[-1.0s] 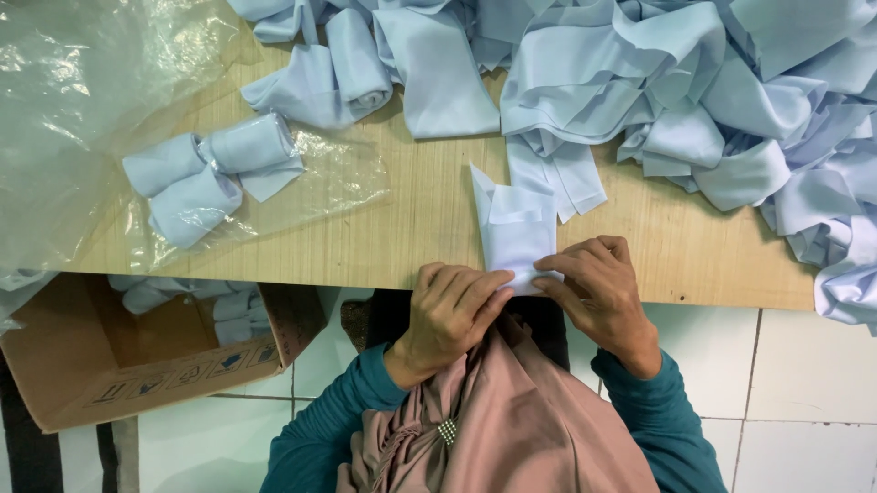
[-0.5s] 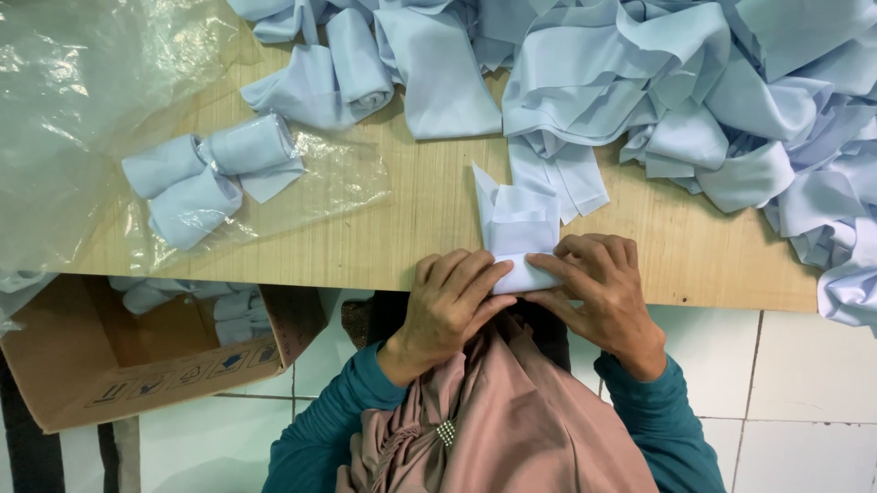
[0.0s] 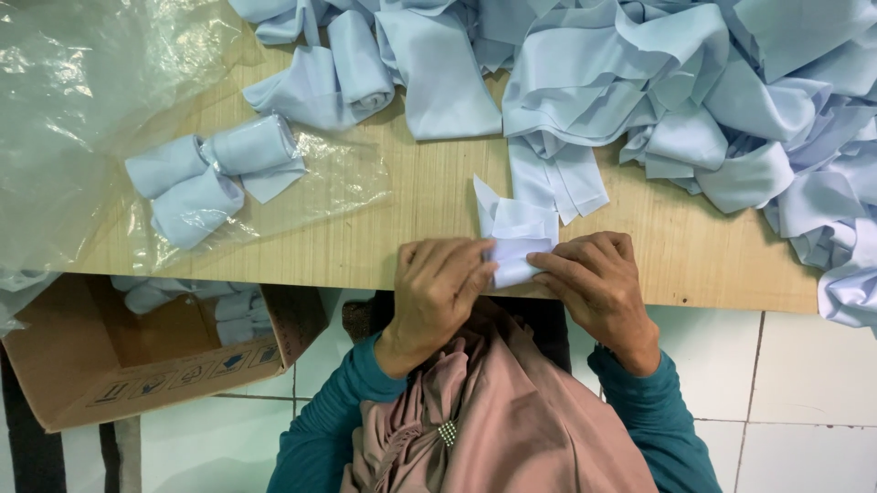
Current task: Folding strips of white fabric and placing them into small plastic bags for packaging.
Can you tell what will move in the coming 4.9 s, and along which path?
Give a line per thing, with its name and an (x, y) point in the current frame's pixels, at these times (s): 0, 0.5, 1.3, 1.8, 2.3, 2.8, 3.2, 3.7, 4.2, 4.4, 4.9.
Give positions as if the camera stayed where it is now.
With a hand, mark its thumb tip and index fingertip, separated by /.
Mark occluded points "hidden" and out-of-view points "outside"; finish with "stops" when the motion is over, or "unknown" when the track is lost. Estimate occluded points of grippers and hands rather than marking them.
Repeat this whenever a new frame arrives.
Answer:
white fabric strip: (519, 246) (523, 247) (532, 248) (527, 246) (524, 245) (486, 254) (450, 221) (380, 176) (329, 208) (335, 210) (325, 225)
small clear plastic bag with fabric rolls: (247, 185) (247, 185) (247, 185) (247, 185) (247, 185) (247, 185) (242, 176) (233, 188) (257, 199) (261, 201) (262, 207)
left hand: (497, 264)/(492, 241) (497, 217)/(485, 209) (534, 238)/(528, 240) (530, 265)/(523, 216) (532, 258)/(504, 228) (471, 253)/(466, 227) (359, 180)/(340, 177) (345, 195)/(335, 192) (362, 230)/(358, 224) (361, 240)/(356, 234) (366, 248)/(363, 242)
right hand: (536, 271)/(531, 255) (534, 266)/(525, 242) (537, 263)/(536, 241) (530, 268)/(531, 240) (531, 255)/(534, 232) (499, 266)/(497, 248) (460, 227)/(458, 200) (382, 178)/(379, 159) (351, 203)/(339, 195) (374, 214)/(349, 195) (356, 224)/(332, 208)

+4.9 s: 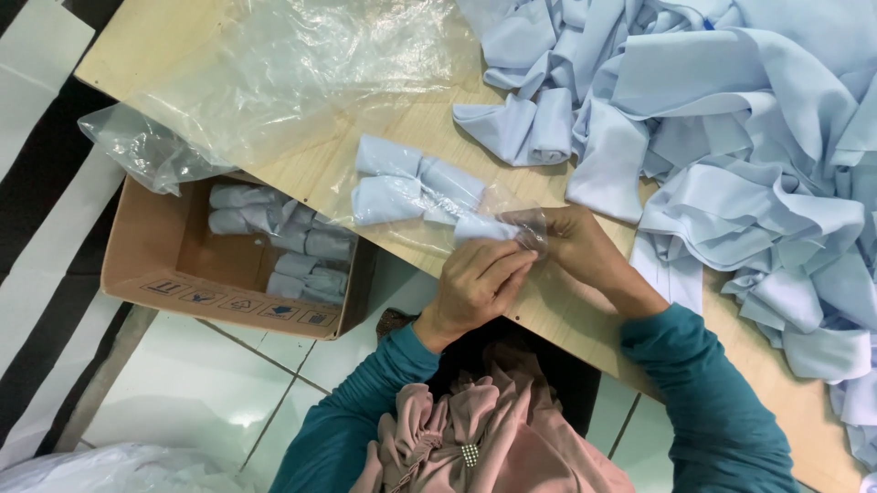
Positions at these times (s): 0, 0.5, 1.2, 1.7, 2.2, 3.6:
white fabric strip: (486, 230) (484, 241) (491, 233) (487, 237) (483, 231) (401, 261)
small clear plastic bag with fabric rolls: (436, 194) (436, 202) (444, 202) (440, 205) (444, 204) (393, 229)
left hand: (532, 260)/(534, 254) (445, 204)/(473, 198) (470, 185)/(465, 165) (484, 205)/(480, 171) (477, 233)/(480, 212) (339, 232)/(306, 207)
right hand: (513, 241)/(499, 220) (507, 242)/(506, 238) (516, 236)/(517, 227) (498, 240)/(487, 209) (531, 226)/(523, 226) (439, 261)/(451, 238)

